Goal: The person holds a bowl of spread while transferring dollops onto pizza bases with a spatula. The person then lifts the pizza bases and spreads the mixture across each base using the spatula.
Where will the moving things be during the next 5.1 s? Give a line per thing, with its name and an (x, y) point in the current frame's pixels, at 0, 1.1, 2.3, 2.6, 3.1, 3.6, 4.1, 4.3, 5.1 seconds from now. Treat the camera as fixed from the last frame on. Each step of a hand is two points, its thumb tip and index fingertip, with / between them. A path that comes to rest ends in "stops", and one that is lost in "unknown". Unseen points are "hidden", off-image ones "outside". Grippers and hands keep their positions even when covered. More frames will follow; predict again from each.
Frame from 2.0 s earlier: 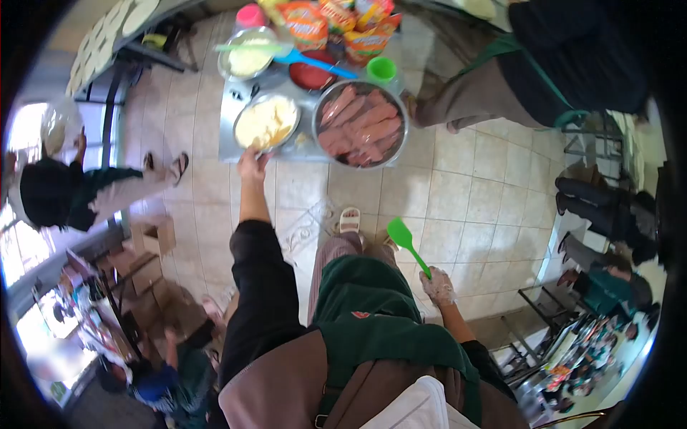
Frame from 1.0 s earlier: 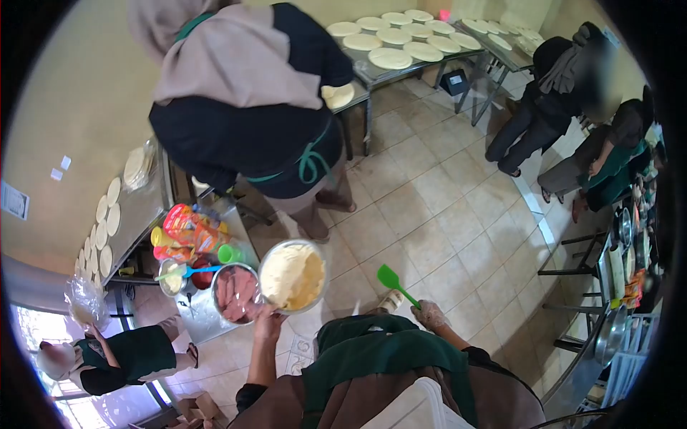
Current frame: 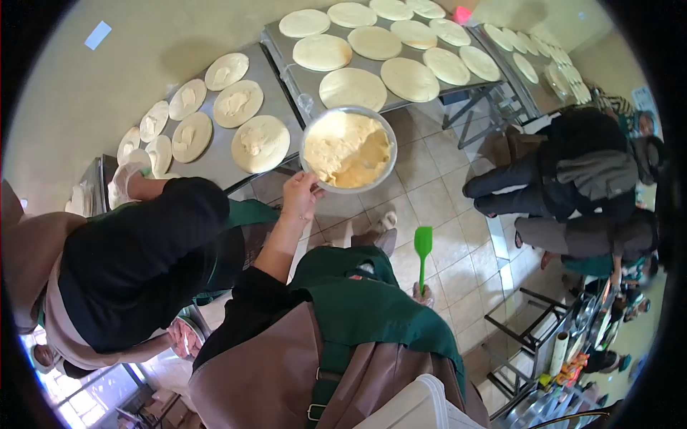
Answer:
metal bowl of creamy spread: (348, 149) (290, 77) stops
green spatula: (423, 257) (345, 58) (320, 61) (322, 62) (319, 67) (318, 69) (328, 50) (338, 46) (351, 45)
left hand: (314, 175)/(316, 176) (275, 98)/(278, 98) stops
right hand: (416, 283)/(416, 289) (372, 69)/(373, 69) (342, 61)/(336, 59) (346, 63)/(337, 60) (342, 68)/(334, 65) (342, 73)/(336, 74) (350, 60)/(345, 59) (355, 56)/(352, 50) (383, 53)/(371, 45)

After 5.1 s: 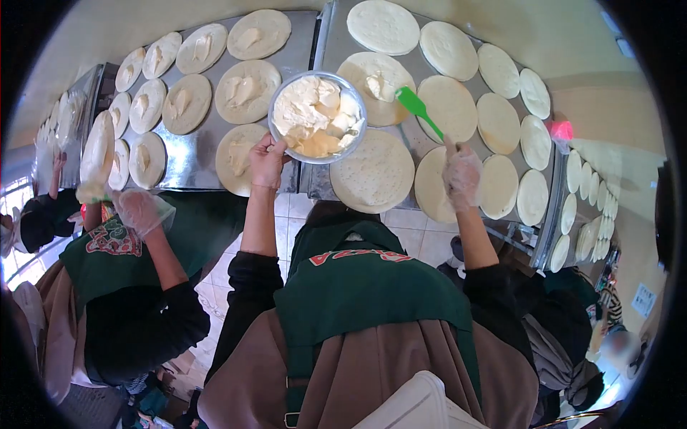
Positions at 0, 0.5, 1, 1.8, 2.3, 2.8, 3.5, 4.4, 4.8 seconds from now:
green spatula: (424, 116) (365, 125) (352, 145) (336, 159) (340, 152) (346, 148) (377, 132) (409, 44) (435, 51)
right hand: (452, 159)/(448, 137) (397, 159)/(392, 141) (379, 169)/(369, 154) (353, 179)/(343, 172) (356, 180)/(352, 169) (360, 170)/(353, 160) (394, 158)/(388, 148) (422, 74)/(423, 58) (454, 76)/(453, 67)

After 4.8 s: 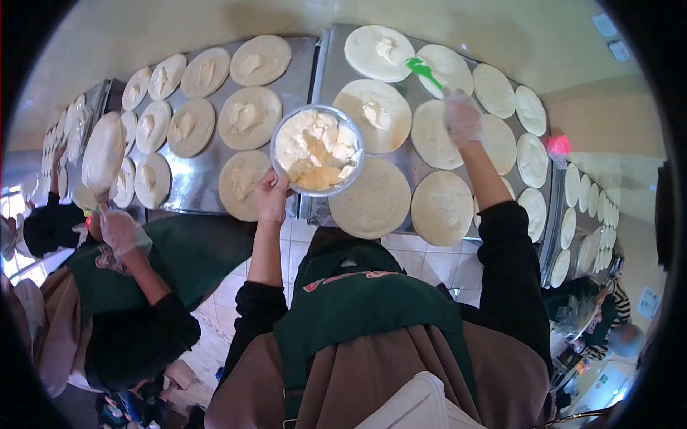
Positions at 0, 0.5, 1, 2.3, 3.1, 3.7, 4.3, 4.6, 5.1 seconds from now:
green spatula: (432, 78) (363, 166) (340, 170) (327, 193) (351, 194) (449, 153) (443, 156) (440, 173) (385, 173)
right hand: (450, 102)/(449, 93) (396, 194)/(391, 178) (392, 187)/(374, 172) (349, 209)/(342, 201) (371, 213)/(364, 203) (449, 181)/(448, 172) (445, 191)/(448, 180) (449, 200)/(449, 189) (419, 208)/(414, 194)

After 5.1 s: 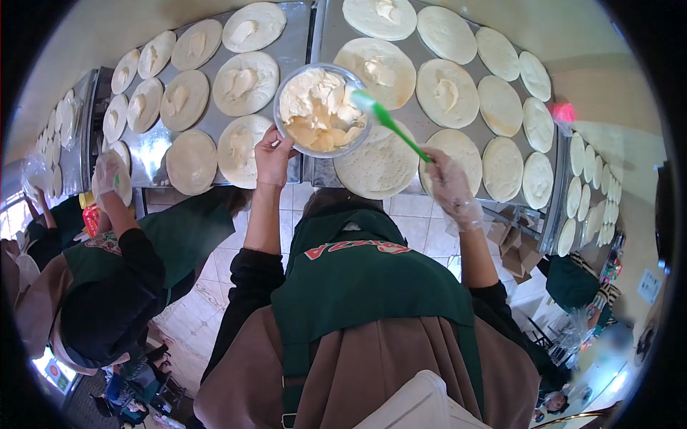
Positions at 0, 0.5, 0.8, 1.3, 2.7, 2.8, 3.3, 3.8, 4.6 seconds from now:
green spatula: (395, 128) (335, 109) (330, 124) (324, 145) (374, 140) (392, 134) (483, 68) (458, 47) (404, 97)
right hand: (432, 163)/(427, 149) (381, 138)/(371, 119) (363, 148)/(351, 131) (343, 162)/(336, 154) (394, 163)/(384, 152) (412, 158)/(402, 146) (488, 92)/(484, 84) (465, 73)/(467, 64) (436, 135)/(433, 120)

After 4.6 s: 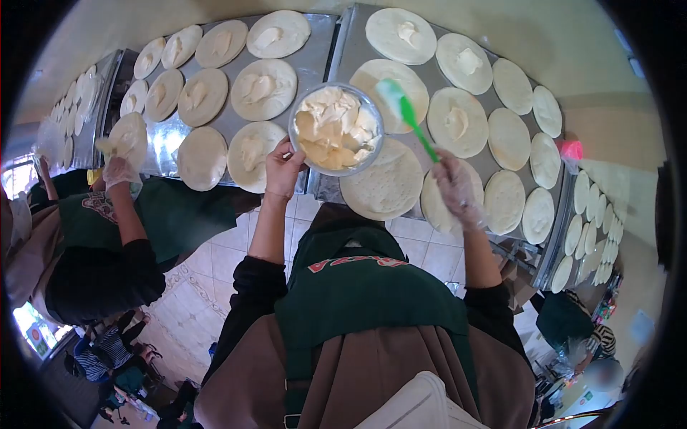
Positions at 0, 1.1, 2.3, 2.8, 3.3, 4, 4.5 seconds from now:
green spatula: (413, 123) (339, 152) (345, 158) (371, 162) (456, 152) (537, 106) (513, 105)
left hand: (304, 150)/(304, 156) (306, 157)/(301, 162) (308, 156)/(302, 161) (303, 152)/(303, 156) (302, 149)/(304, 146) (300, 149)/(306, 141) (305, 146)/(309, 142)
right hand: (440, 163)/(438, 149) (350, 166)/(343, 158) (359, 187)/(354, 172) (385, 186)/(377, 173) (468, 177)/(451, 168) (532, 121)/(531, 121) (512, 124)/(512, 129)

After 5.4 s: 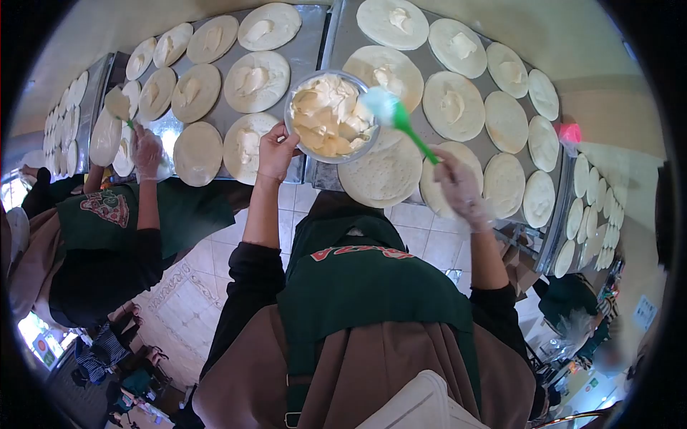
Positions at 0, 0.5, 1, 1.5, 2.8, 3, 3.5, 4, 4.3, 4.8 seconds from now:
green spatula: (410, 131) (337, 140) (329, 158) (343, 159) (378, 167) (404, 174) (394, 191) (380, 208) (382, 216) (373, 148)
right hand: (441, 168)/(434, 150) (365, 177)/(359, 155) (344, 176)/(338, 164) (358, 183)/(351, 168) (392, 194)/(386, 177) (411, 211)/(409, 196) (402, 228)/(404, 215) (394, 237)/(393, 224) (402, 248)/(395, 238) (403, 188)/(400, 176)

